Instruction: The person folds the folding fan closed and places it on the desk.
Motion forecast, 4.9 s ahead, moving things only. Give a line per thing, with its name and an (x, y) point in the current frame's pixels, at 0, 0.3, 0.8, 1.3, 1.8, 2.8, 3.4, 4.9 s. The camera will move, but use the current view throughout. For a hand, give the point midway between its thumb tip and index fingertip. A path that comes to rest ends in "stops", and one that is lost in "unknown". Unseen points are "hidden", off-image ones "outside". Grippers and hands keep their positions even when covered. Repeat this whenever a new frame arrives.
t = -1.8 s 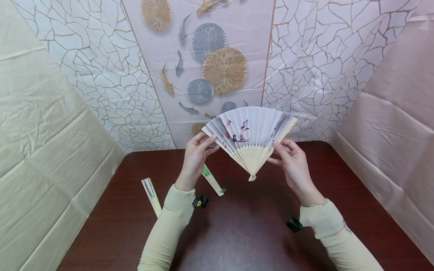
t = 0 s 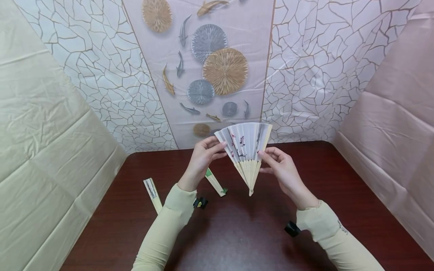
white folding fan with red blossoms: (247, 156) (246, 158) (245, 159) (246, 160) (245, 162) (244, 165) (243, 167) (241, 171)
left hand: (230, 141) (231, 142) (231, 142) (233, 143) (233, 144) (235, 145) (236, 145) (237, 149)
right hand: (263, 153) (261, 154) (259, 155) (258, 156) (257, 157) (255, 159) (254, 160) (250, 164)

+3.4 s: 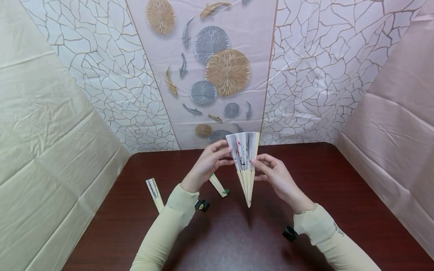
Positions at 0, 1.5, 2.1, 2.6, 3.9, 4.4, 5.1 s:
white folding fan with red blossoms: (245, 167) (243, 172) (241, 172) (242, 174) (242, 177) (242, 179) (241, 181)
left hand: (237, 145) (239, 149) (240, 151) (242, 152) (245, 157) (246, 160) (246, 163)
right hand: (255, 161) (252, 164) (251, 165) (250, 166) (246, 171) stops

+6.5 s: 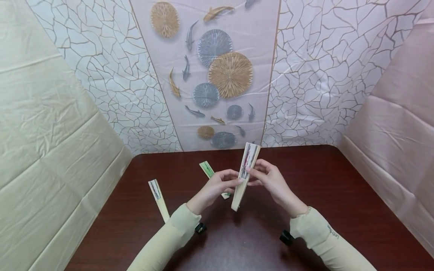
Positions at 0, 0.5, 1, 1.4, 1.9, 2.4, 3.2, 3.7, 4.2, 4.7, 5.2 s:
white folding fan with red blossoms: (243, 177) (245, 170) (248, 166) (248, 165) (260, 146) (280, 130) (293, 135) (295, 149) (293, 164) (291, 170) (291, 173)
left hand: (246, 178) (241, 186) (238, 192) (238, 190) (248, 174) (265, 158) (283, 157) (283, 169) (283, 182) (280, 187) (280, 187)
right hand: (251, 167) (253, 161) (256, 158) (256, 155) (268, 138) (288, 121) (303, 126) (306, 141) (302, 156) (300, 163) (301, 165)

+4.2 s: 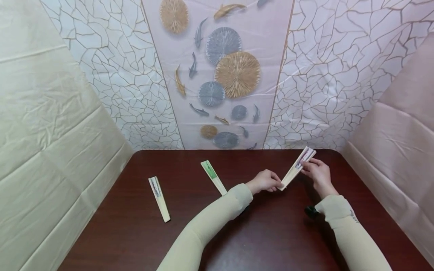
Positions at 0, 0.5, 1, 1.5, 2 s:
white folding fan with red blossoms: (296, 167) (294, 174) (294, 176) (295, 179) hidden
right hand: (306, 159) (303, 167) (304, 169) (308, 173) unknown

